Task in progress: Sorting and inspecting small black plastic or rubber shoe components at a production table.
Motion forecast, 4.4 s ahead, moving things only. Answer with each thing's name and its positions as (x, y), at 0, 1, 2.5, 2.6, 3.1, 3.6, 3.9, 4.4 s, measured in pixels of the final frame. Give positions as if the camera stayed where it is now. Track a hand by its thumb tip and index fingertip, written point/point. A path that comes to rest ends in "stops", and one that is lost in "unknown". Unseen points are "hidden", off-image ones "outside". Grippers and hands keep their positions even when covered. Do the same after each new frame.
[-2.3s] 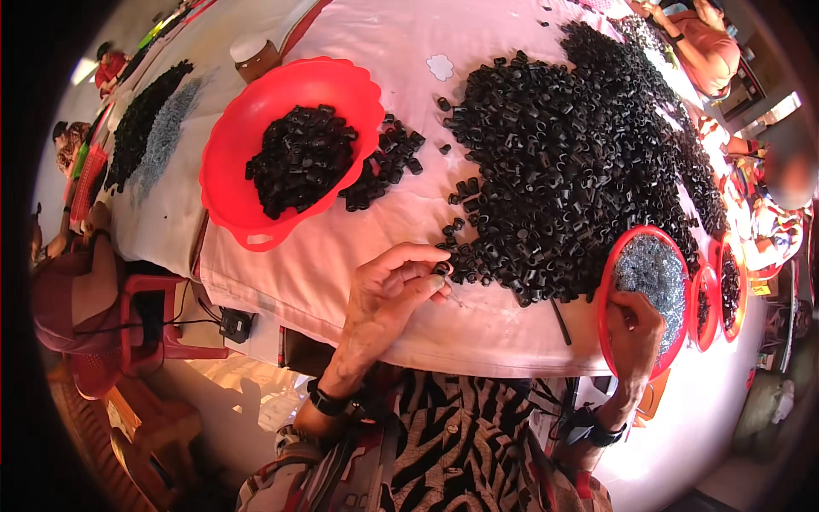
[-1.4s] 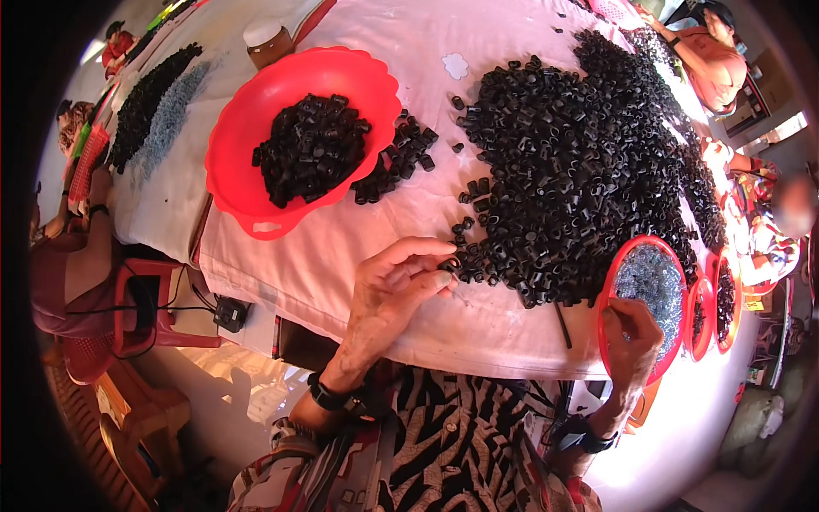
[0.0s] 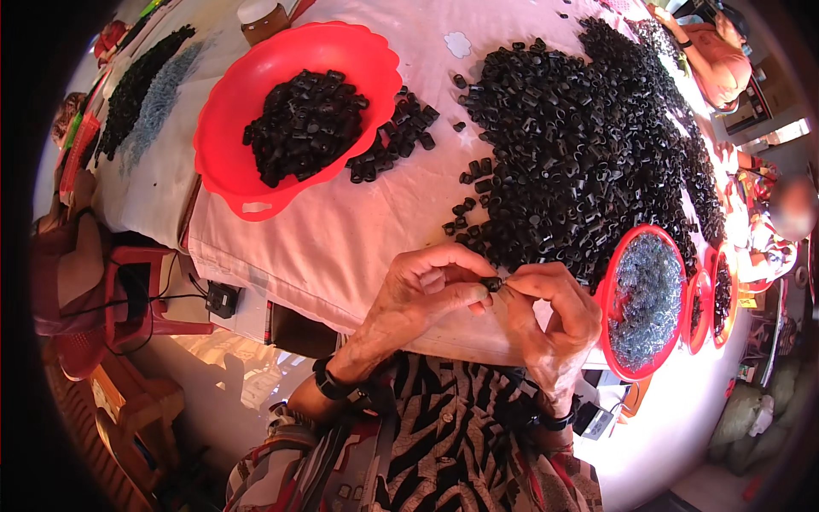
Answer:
small black plastic cap: (491, 283) (462, 260) (471, 258) (473, 262) (478, 267) (478, 262) (486, 272) (485, 273)
left hand: (479, 291)/(490, 274) (452, 270)/(446, 251) (459, 270)/(459, 254) (462, 275)/(463, 258) (468, 277)/(470, 260) (470, 277)/(470, 255) (471, 284)/(477, 265) (471, 282)/(477, 268)
right hand: (512, 291)/(519, 282) (541, 289)/(551, 286) (508, 286)/(508, 267) (504, 287)/(500, 265) (505, 285)/(500, 260) (519, 281)/(516, 261) (500, 284)/(506, 263) (500, 278)/(505, 266)

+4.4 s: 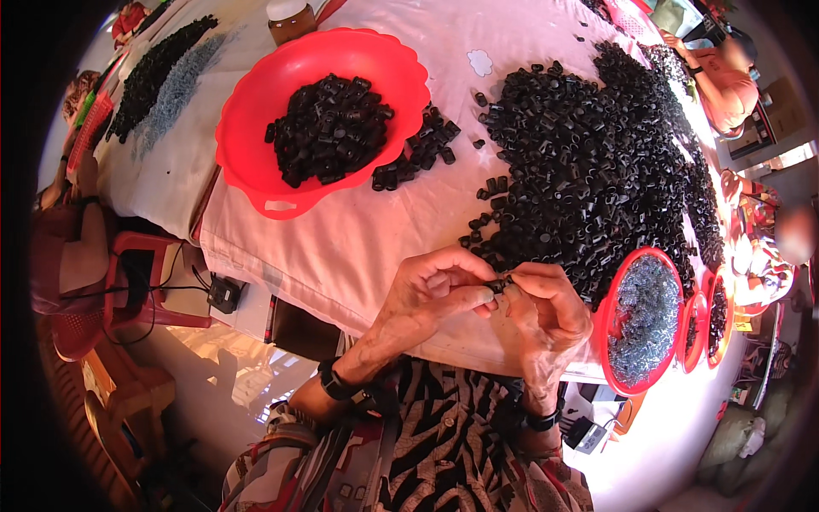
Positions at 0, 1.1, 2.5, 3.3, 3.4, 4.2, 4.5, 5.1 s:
small black plastic cap: (496, 285) (497, 272) (488, 271) hidden hidden hidden hidden hidden
left hand: (483, 293)/(489, 280) (484, 280)/(490, 271) (476, 267)/(481, 266) (326, 166)/(319, 144) (321, 162)/(314, 138) (499, 261)/(520, 242) (492, 262)/(517, 249) (476, 273)/(513, 256)
right hand: (511, 291)/(516, 280) (482, 295)/(511, 267) (483, 283)/(505, 262) (523, 312)/(533, 297) (522, 311)/(532, 297) (514, 315)/(525, 298) (515, 323)/(528, 303) (582, 327)/(592, 320)

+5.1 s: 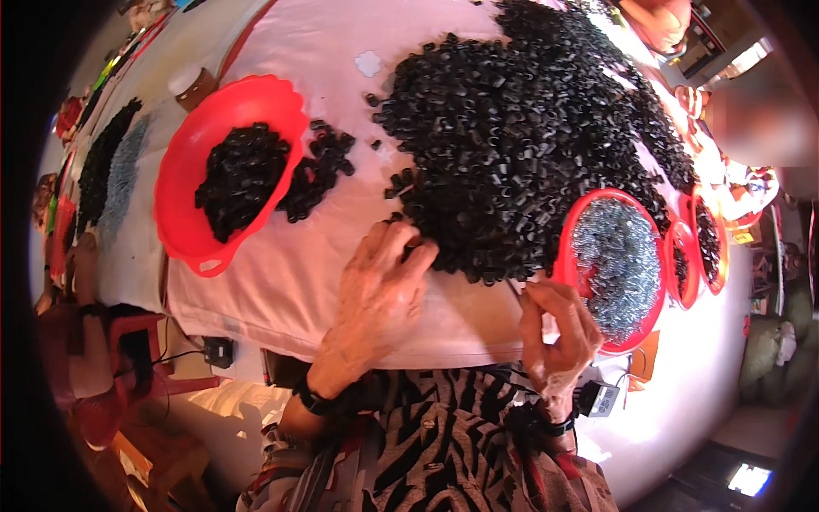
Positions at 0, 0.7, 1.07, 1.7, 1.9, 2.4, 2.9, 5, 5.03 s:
small black plastic cap: hidden (390, 283) (393, 280) (384, 266) (382, 264) (382, 261) (398, 266) (361, 260) (364, 259)
left hand: (403, 273)/(431, 246) (378, 284)/(383, 269) (383, 285)/(391, 270) (378, 276)/(377, 256) (374, 274)/(373, 253) (374, 273)/(372, 255) (386, 273)/(388, 259) (351, 271)/(356, 248) (353, 272)/(357, 248)
right hand: (532, 297)/(536, 287) (590, 276)/(588, 270) (589, 282)/(587, 272) (581, 276)/(577, 269) (578, 269)/(574, 262) (581, 270)/(577, 262) (573, 274)/(576, 264) (413, 294)/(416, 282) (411, 293)/(415, 281)

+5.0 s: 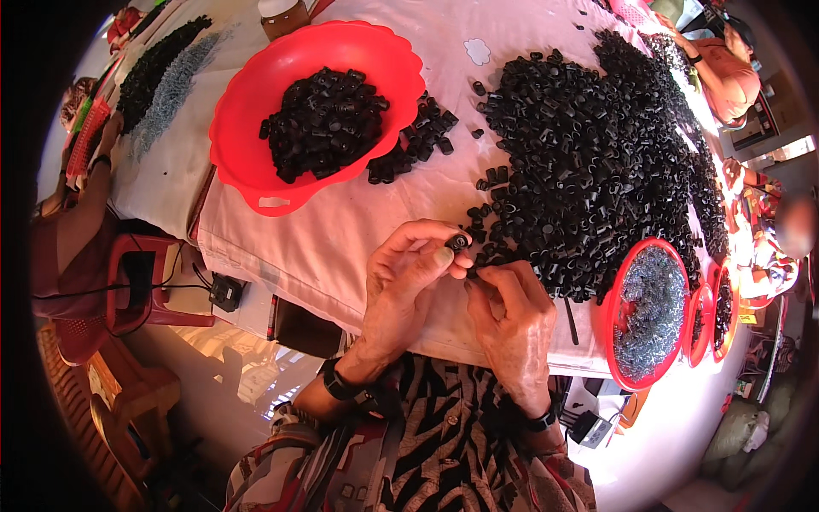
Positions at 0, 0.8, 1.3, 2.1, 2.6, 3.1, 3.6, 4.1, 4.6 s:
small black plastic cap: (457, 242) (470, 246) (502, 266) (503, 269) (502, 267) (507, 260) (501, 263) (498, 262) (511, 268)
left hand: (442, 252)/(451, 229) (452, 252)/(461, 235) (484, 271)/(497, 256) (491, 276)/(498, 260) (488, 277)/(495, 261) (487, 263)/(495, 256) (489, 266)/(492, 261) (471, 252)/(482, 258) (491, 271)/(493, 263)
right hand: (478, 287)/(488, 276) (499, 291)/(510, 272) (526, 284)/(536, 263) (514, 277)/(520, 265) (512, 275)/(522, 258) (493, 280)/(519, 247) (493, 282)/(511, 255) (491, 273)/(521, 245) (502, 279)/(525, 258)

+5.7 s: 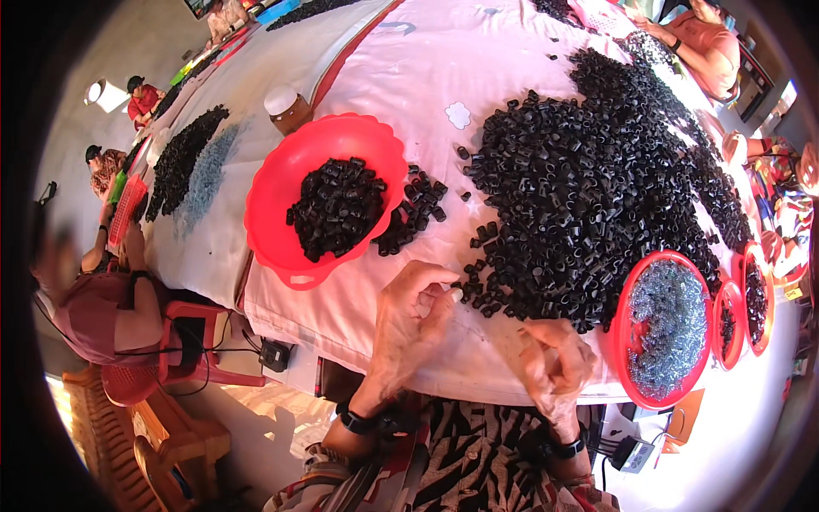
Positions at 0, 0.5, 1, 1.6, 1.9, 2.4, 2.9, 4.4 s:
small heap of black plastic parts: (415, 209) (415, 209) (417, 201) (431, 199) stops
left hand: (453, 294)/(453, 277) (428, 283)/(433, 254) (406, 277)/(403, 228) (433, 288)/(459, 243) (415, 291)/(433, 252) (431, 291)/(450, 263) (428, 292)/(444, 263) (445, 295)/(442, 275)
right hand: (532, 340)/(531, 327) (509, 343)/(508, 333) (509, 338)/(512, 329) (508, 337)/(509, 327) (508, 338)/(509, 327) (539, 360)/(539, 349) (637, 353)/(638, 344) (634, 333)/(635, 323)

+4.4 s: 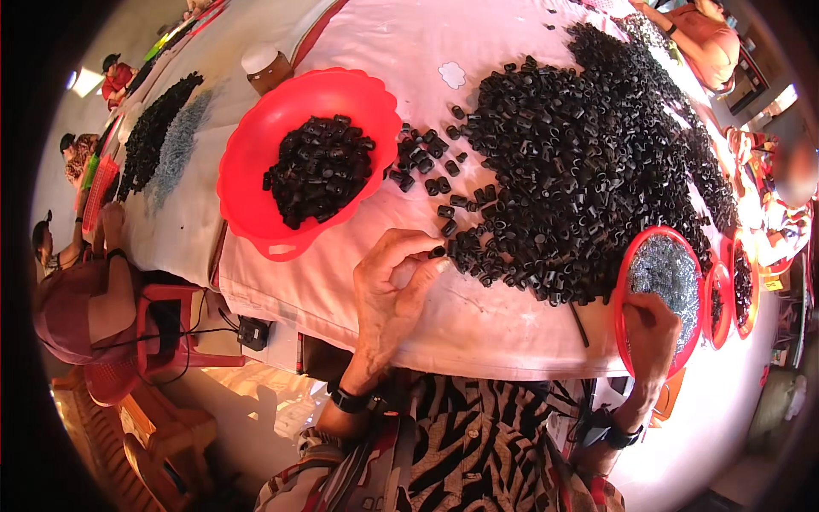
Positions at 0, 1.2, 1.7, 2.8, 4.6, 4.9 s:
small black plastic cap: (436, 252) (465, 275) (484, 289) (490, 297) (458, 267) (460, 267)
left hand: (441, 264)/(439, 242) (464, 289)/(465, 265) (476, 302)/(480, 281) (480, 305)/(487, 289) (453, 277)/(450, 260) (456, 279)/(452, 260)
right hand: (630, 309)/(631, 299) (622, 327)/(628, 318) (565, 323)/(570, 314) (522, 305)/(510, 293) (492, 299)/(494, 292) (497, 301)/(499, 295)

